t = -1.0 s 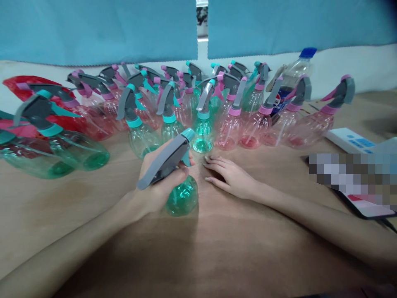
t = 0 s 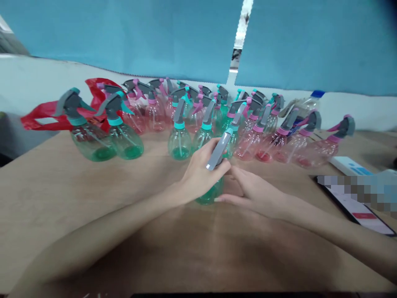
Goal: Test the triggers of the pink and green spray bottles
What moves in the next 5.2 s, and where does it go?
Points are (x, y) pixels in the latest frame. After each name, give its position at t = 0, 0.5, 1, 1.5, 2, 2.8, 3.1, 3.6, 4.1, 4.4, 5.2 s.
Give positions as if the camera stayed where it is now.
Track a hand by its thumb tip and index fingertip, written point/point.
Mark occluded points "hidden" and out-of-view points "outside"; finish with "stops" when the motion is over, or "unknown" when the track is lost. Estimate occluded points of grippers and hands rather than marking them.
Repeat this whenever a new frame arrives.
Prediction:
green spray bottle with grey and teal trigger head: (212, 174) (165, 166) (152, 146) (150, 140) (150, 133) stops
green spray bottle with grey and teal trigger head: (179, 134) (179, 134) (179, 134) (179, 134) (179, 134) (177, 135) (178, 135) (178, 141) (178, 165) (192, 178) (218, 167)
left hand: (223, 161)/(229, 146) (176, 161)/(167, 133) (130, 175)/(126, 162) (129, 178)/(129, 168) (142, 177)/(143, 167) (164, 159)/(167, 159) (166, 158)/(169, 156) (165, 155)/(165, 156) (189, 158)/(181, 132) (205, 162)/(205, 145) (226, 157)/(232, 146)
right hand: (219, 199)/(215, 171) (159, 183)/(167, 164) (141, 156)/(160, 138) (141, 147)/(159, 133) (149, 150)/(160, 131) (171, 134)/(186, 122) (171, 136)/(181, 131) (169, 142)/(180, 136) (172, 174)/(179, 157) (179, 194)/(189, 170) (237, 192)/(234, 168)

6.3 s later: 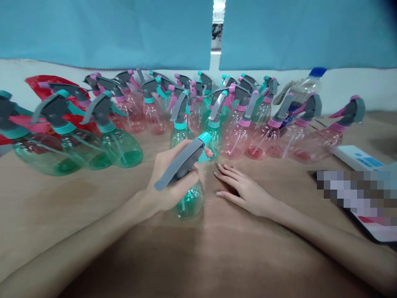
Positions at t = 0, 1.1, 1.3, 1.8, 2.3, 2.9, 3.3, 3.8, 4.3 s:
left hand: (197, 170)/(208, 156) (198, 169)/(207, 152) (200, 166)/(207, 152) (205, 173)/(209, 149) (206, 173)/(210, 150) (207, 173)/(211, 148) (206, 175)/(210, 147) (205, 174)/(210, 150) (206, 171)/(210, 160)

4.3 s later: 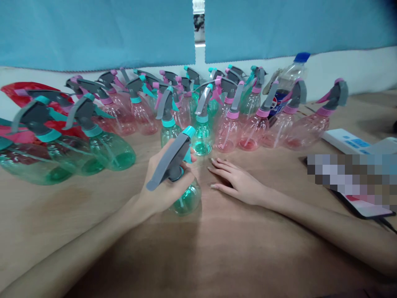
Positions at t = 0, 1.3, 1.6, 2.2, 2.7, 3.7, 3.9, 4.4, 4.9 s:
left hand: (194, 167)/(197, 155) (193, 170)/(203, 140) (195, 171)/(200, 140) (194, 168)/(200, 142) (198, 168)/(200, 141) (195, 168)/(197, 157) (195, 169)/(197, 156) (195, 171)/(206, 149) (195, 170)/(204, 148)

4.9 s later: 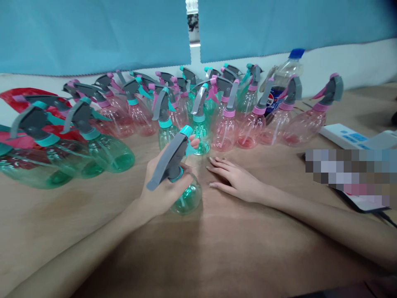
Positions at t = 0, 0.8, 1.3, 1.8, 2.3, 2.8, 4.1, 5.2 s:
left hand: (192, 169)/(200, 148) (193, 170)/(202, 143) (190, 169)/(204, 154) (190, 170)/(204, 154) (192, 169)/(197, 156) (188, 172)/(201, 163) (188, 169)/(198, 148) (190, 168)/(202, 150)

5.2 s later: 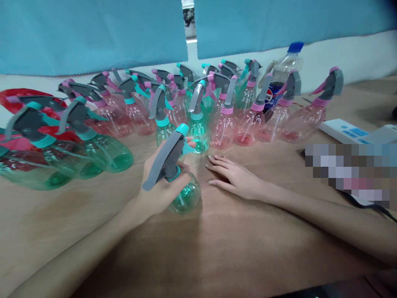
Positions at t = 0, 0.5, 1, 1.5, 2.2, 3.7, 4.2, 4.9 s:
green spray bottle with grey and teal trigger head: (177, 177) (177, 178) (178, 177) (178, 178) (177, 178) (122, 167) (135, 147) (134, 140)
left hand: (188, 167)/(200, 148) (191, 169)/(200, 154) (190, 171)/(197, 158) (191, 167)/(199, 148) (188, 166)/(184, 138) (108, 199)/(109, 186) (116, 205)/(122, 196) (115, 204)/(121, 197)
right hand: (211, 184)/(206, 167) (211, 185)/(204, 167) (211, 184)/(205, 167) (211, 184)/(205, 167) (211, 184)/(206, 167) (106, 182)/(112, 149) (122, 156)/(128, 133) (119, 170)/(130, 128)

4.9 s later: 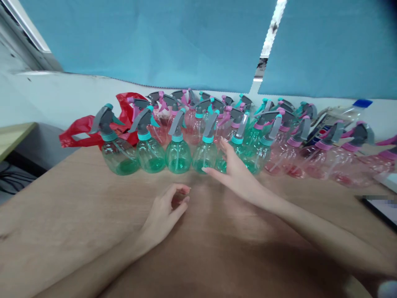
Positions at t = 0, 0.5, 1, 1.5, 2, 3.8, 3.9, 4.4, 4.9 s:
green spray bottle with grey and teal trigger head: (235, 147) (235, 147) (233, 148) (240, 160) (258, 197) (273, 186) stops
left hand: (186, 198)/(189, 193) (192, 196)/(195, 195) (192, 195)/(194, 192) (202, 196)/(204, 194) (268, 208)/(250, 168) (281, 176)/(286, 165) (281, 176)/(288, 168) (280, 177)/(285, 175) (285, 175)/(286, 165)
right hand: (205, 168)/(218, 135) (240, 163)/(244, 146) (224, 151)/(234, 146) (231, 163)/(242, 157) (249, 209)/(252, 181) (271, 204)/(259, 192) stops

